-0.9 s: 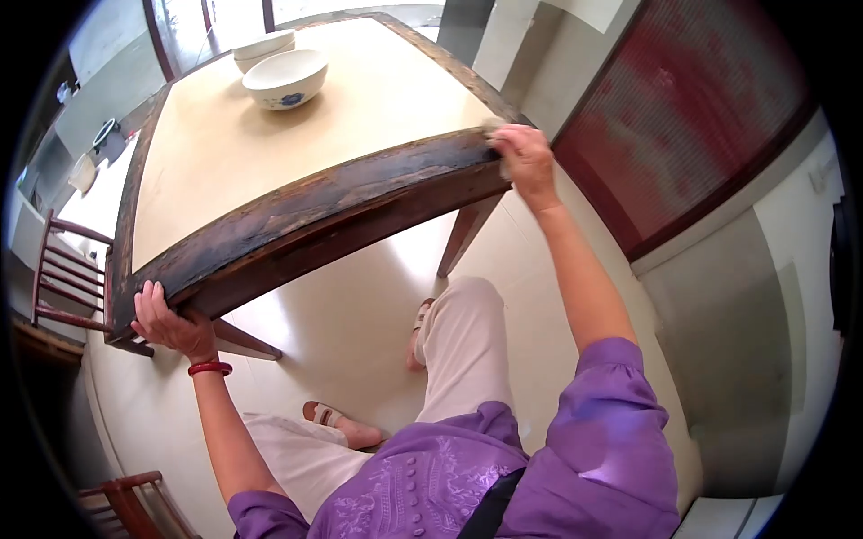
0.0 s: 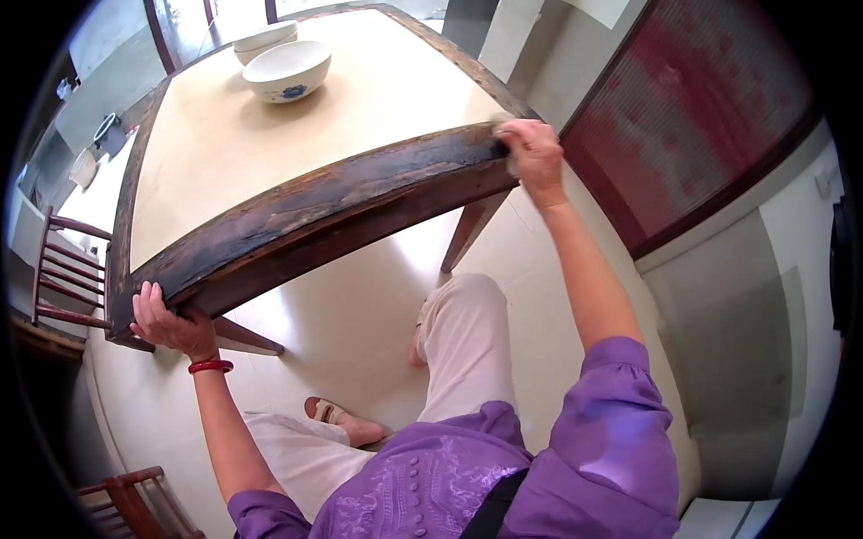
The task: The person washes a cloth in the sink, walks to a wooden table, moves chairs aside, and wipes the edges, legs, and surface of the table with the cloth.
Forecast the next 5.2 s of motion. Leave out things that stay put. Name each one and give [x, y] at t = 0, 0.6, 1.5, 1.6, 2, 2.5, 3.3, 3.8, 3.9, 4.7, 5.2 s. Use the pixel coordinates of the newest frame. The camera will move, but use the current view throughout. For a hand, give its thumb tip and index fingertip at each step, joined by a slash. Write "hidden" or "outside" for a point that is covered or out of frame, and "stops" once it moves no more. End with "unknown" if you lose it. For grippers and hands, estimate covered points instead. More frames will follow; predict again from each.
beige cleaning cloth: [504, 132] [478, 143] [272, 206] [277, 203] [223, 253] [218, 265] [162, 294] [182, 287] [156, 309] [145, 314] [124, 339]
left hand: [173, 300]/[155, 282] [169, 300]/[155, 282] [171, 304]/[156, 285] [171, 303]/[155, 284] [169, 305]/[156, 285] [168, 306]/[155, 286] [170, 302]/[155, 285] [182, 317]/[150, 292] [174, 332]/[135, 310] [192, 378]/[191, 373] [203, 382]/[203, 379]
right hand: [506, 133]/[504, 129] [480, 126]/[476, 127] [282, 222]/[273, 212] [281, 222]/[274, 213] [244, 267]/[217, 250] [233, 265]/[214, 267] [169, 300]/[157, 290] [196, 282]/[172, 289] [163, 298]/[143, 307] [158, 311]/[139, 321] [140, 338]/[128, 351]

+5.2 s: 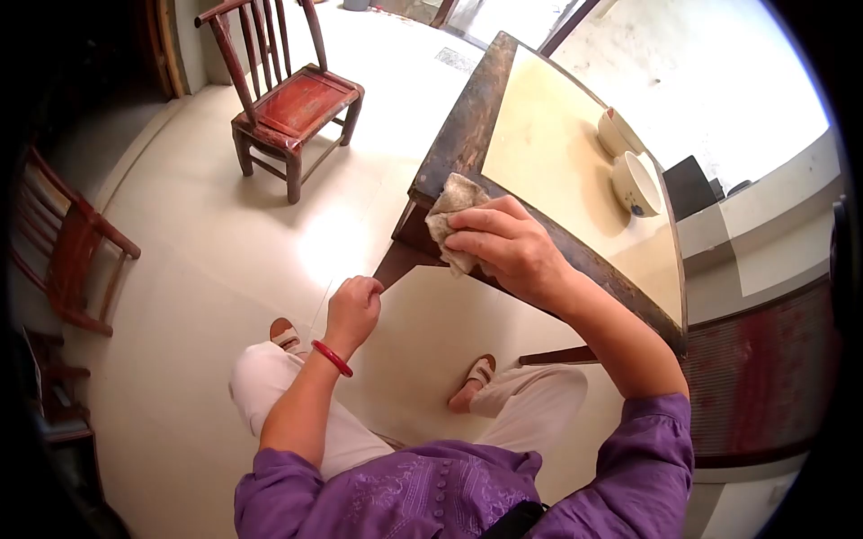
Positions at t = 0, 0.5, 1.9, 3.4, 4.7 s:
beige cleaning cloth: [454, 220] [479, 98] [469, 274] [477, 62] [474, 98]
left hand: [374, 292]/[377, 290] [387, 295]/[390, 292] [388, 329]/[388, 323] [365, 280]/[364, 280] [160, 218]/[161, 224]
right hand: [475, 243]/[456, 237] [489, 97]/[479, 89] [506, 249]/[475, 248] [475, 63]/[477, 64] [451, 106]/[456, 102]

